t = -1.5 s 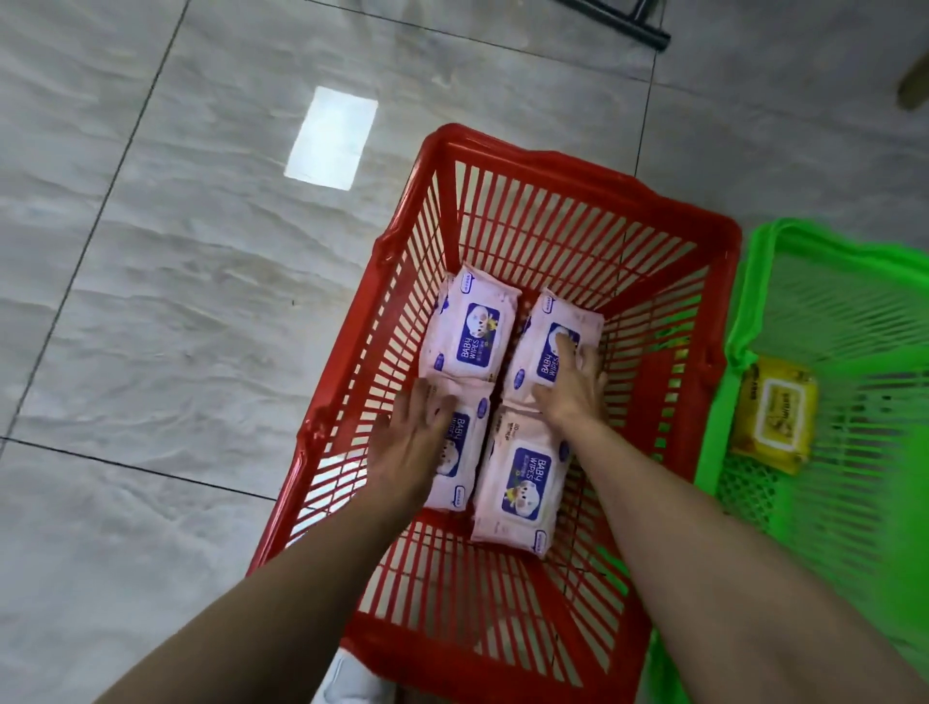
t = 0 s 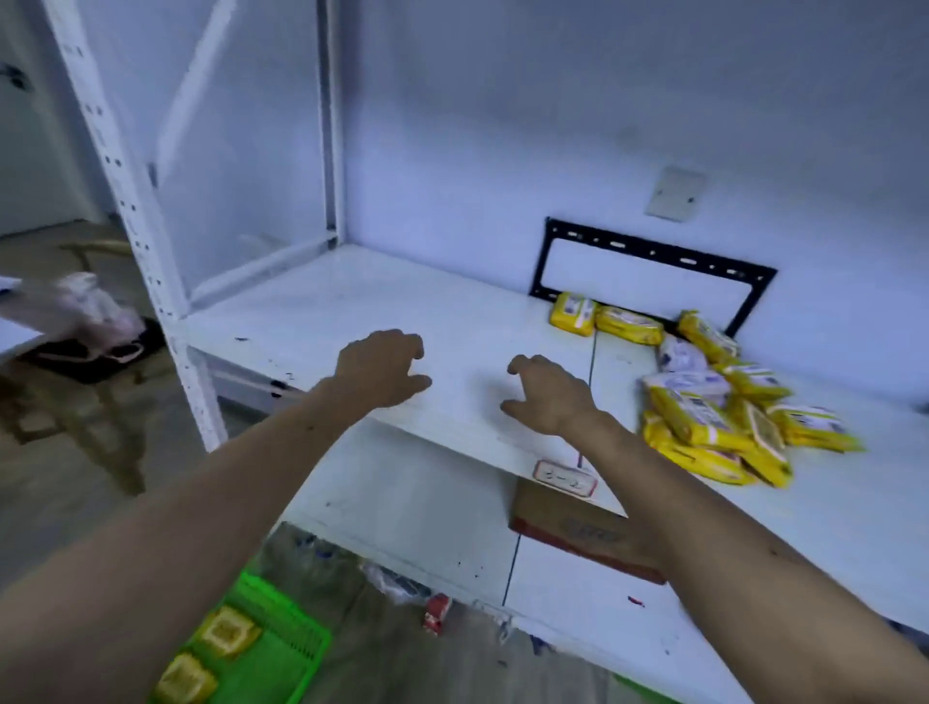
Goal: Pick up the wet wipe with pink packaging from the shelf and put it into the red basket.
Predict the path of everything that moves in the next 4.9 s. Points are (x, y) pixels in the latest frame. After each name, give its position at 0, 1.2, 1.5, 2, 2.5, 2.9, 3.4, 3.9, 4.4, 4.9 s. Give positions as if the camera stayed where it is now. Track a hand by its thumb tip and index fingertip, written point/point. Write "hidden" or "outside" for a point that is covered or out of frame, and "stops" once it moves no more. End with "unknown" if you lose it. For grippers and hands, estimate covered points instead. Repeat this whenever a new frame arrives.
yellow wet wipe pack: (697, 418) (722, 415) (721, 365) (701, 365) (697, 366) (670, 351) (636, 374) (342, 457) (156, 609) (217, 699)
yellow wet wipe pack: (762, 438) (772, 430) (771, 432) (781, 417) (794, 423) (738, 411) (725, 402) (430, 409) (239, 554) (264, 647)
left hand: (428, 376)/(417, 350) (689, 423)/(716, 403) (700, 366)/(698, 375) (688, 376)/(691, 360) (692, 376)/(661, 348) (662, 355)/(630, 331) (615, 374)/(574, 355) (338, 452)/(307, 437) (163, 602)/(127, 610) (219, 691)/outside
right hand: (501, 400)/(511, 370) (753, 411)/(761, 423) (752, 402)/(766, 433) (776, 409)/(760, 413) (778, 421)/(800, 425) (720, 373)/(736, 405) (682, 390)/(710, 390) (393, 391)/(414, 394) (226, 541)/(251, 541) (250, 646)/(270, 641)

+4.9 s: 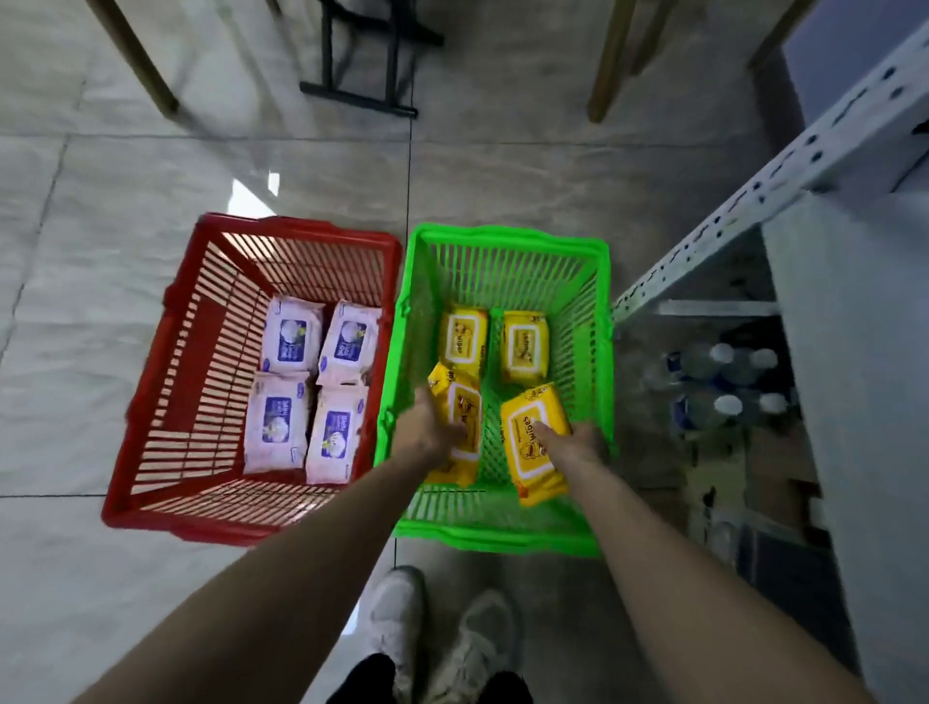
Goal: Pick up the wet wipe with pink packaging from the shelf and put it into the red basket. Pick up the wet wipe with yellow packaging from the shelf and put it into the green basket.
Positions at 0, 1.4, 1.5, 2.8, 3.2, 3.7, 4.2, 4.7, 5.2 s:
yellow wet wipe pack: (536, 443) (511, 442) stops

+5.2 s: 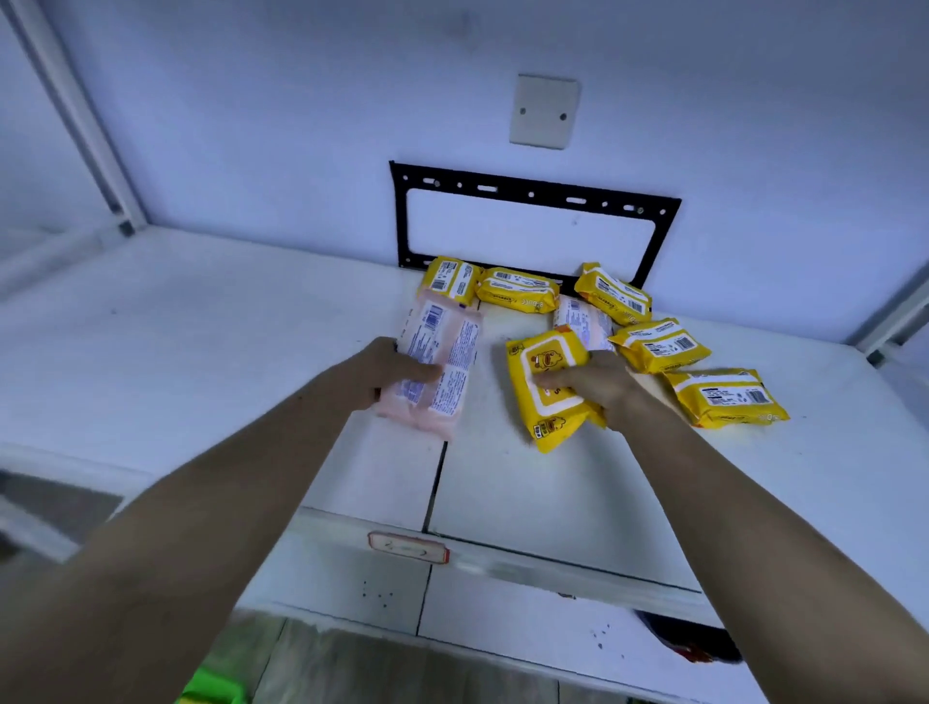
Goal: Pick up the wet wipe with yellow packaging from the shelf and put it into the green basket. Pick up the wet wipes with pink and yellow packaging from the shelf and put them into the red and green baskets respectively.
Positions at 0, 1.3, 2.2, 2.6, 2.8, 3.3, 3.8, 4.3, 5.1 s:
pink wet wipe pack: (434, 363) (157, 478) outside outside outside outside outside hidden hidden
yellow wet wipe pack: (552, 385) (318, 484) outside outside outside outside outside outside outside
left hand: (439, 379)/(437, 367) (103, 447)/(146, 472) outside outside outside outside outside outside outside
right hand: (529, 383)/(549, 369) (294, 466)/(299, 452) outside outside outside outside outside outside (178, 547)/(196, 507)

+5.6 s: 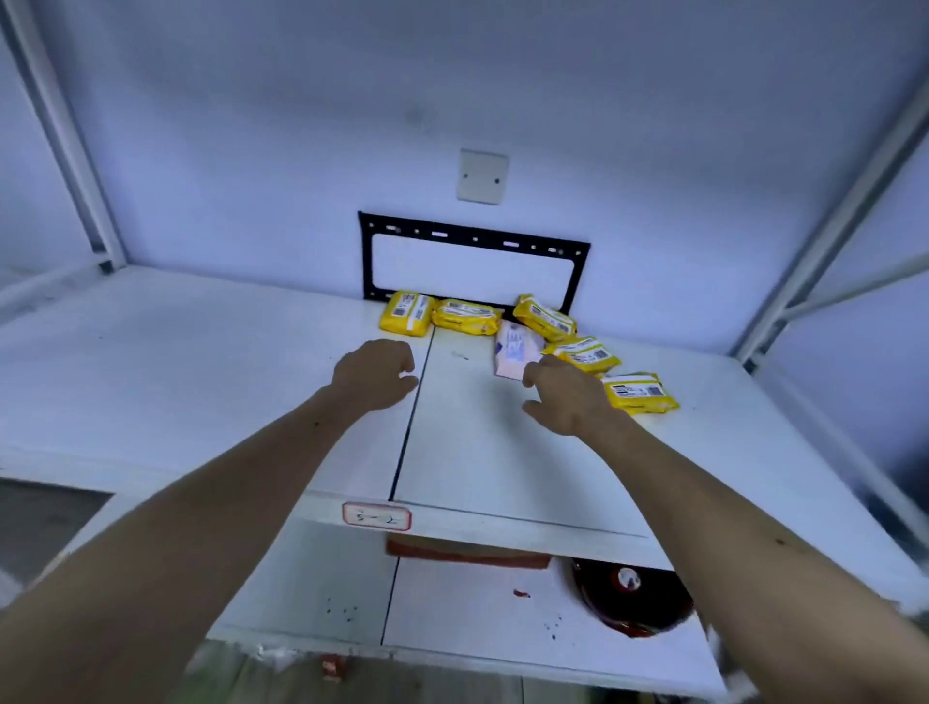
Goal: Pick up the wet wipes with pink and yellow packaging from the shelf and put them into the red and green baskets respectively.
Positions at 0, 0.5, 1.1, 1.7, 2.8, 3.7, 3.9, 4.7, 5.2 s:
yellow wet wipe pack: (584, 354) (584, 354) (591, 359) (579, 354) (524, 351) outside outside outside outside
yellow wet wipe pack: (639, 392) (607, 400) (615, 408) (638, 381) (594, 362) outside outside outside outside
left hand: (414, 374)/(409, 365) (541, 354)/(538, 339) (568, 379)/(572, 362) (565, 328)/(561, 329) (533, 340)/(527, 341) outside outside outside outside
right hand: (526, 401)/(529, 378) (612, 401)/(610, 369) (642, 410)/(647, 393) (665, 358)/(667, 372) (589, 353)/(592, 352) outside outside outside outside

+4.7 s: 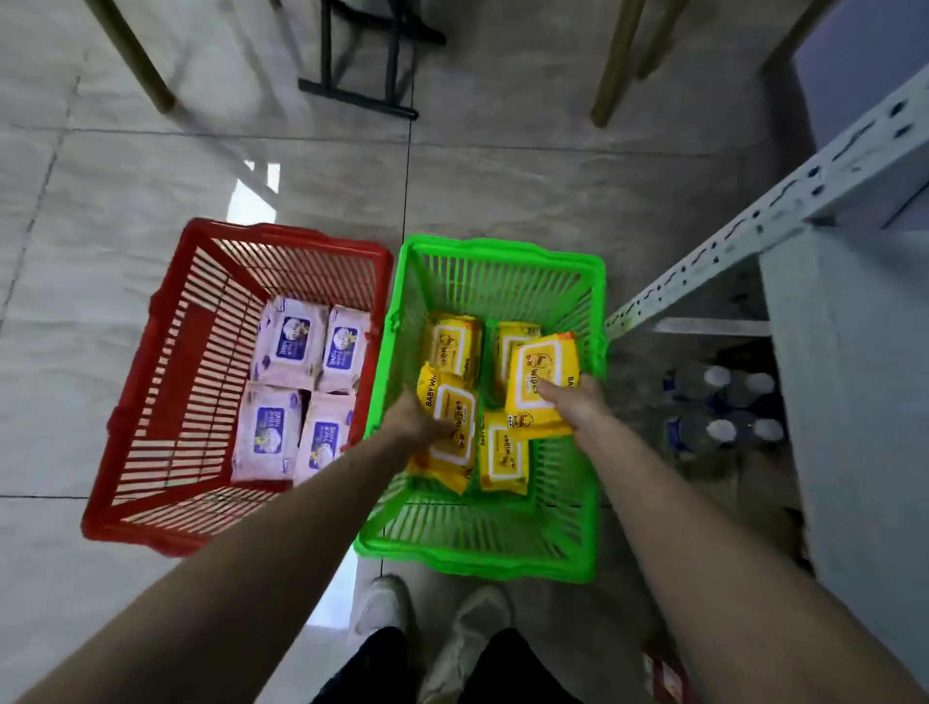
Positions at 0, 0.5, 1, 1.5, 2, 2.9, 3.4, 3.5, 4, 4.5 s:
yellow wet wipe pack: (543, 385) (513, 365) stops
left hand: (456, 429)/(436, 413) (440, 429)/(436, 402) (460, 438)/(437, 397) (558, 303)/(463, 221) unknown
right hand: (533, 385)/(543, 381) (519, 372)/(539, 349) (524, 386)/(533, 371) (814, 370)/(777, 355) unknown

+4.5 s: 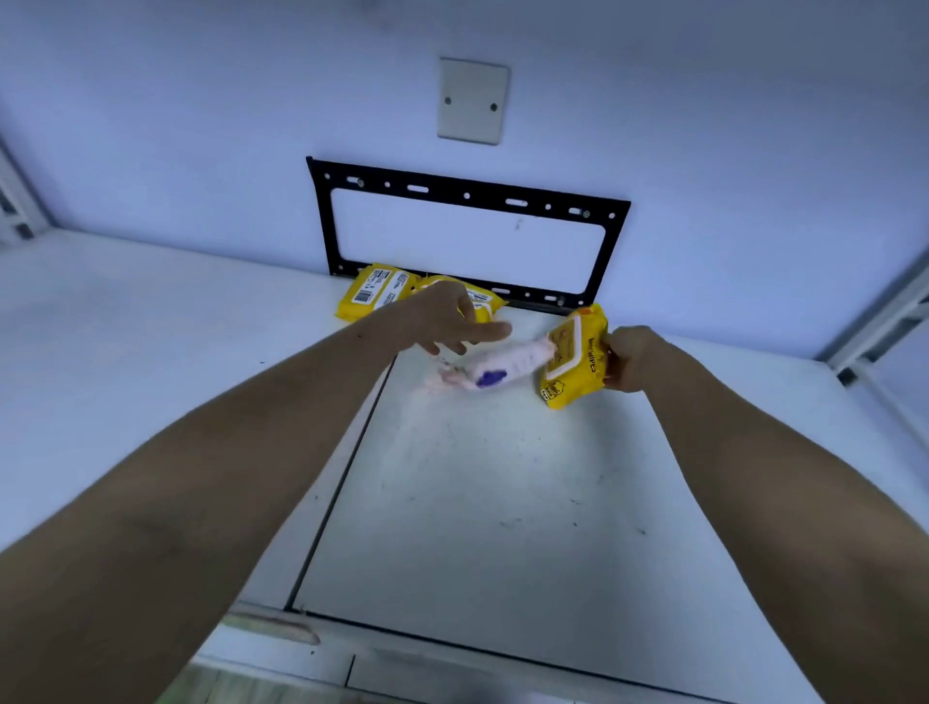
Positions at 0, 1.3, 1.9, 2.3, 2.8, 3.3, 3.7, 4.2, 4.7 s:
pink wet wipe pack: (491, 369) (212, 440) outside outside outside outside stops
yellow wet wipe pack: (575, 356) (340, 347) outside outside outside outside outside outside outside
left hand: (508, 329)/(471, 330) (223, 426)/(210, 428) outside outside outside outside outside outside outside
right hand: (606, 344)/(583, 344) (322, 348)/(360, 326) outside outside outside outside outside outside outside

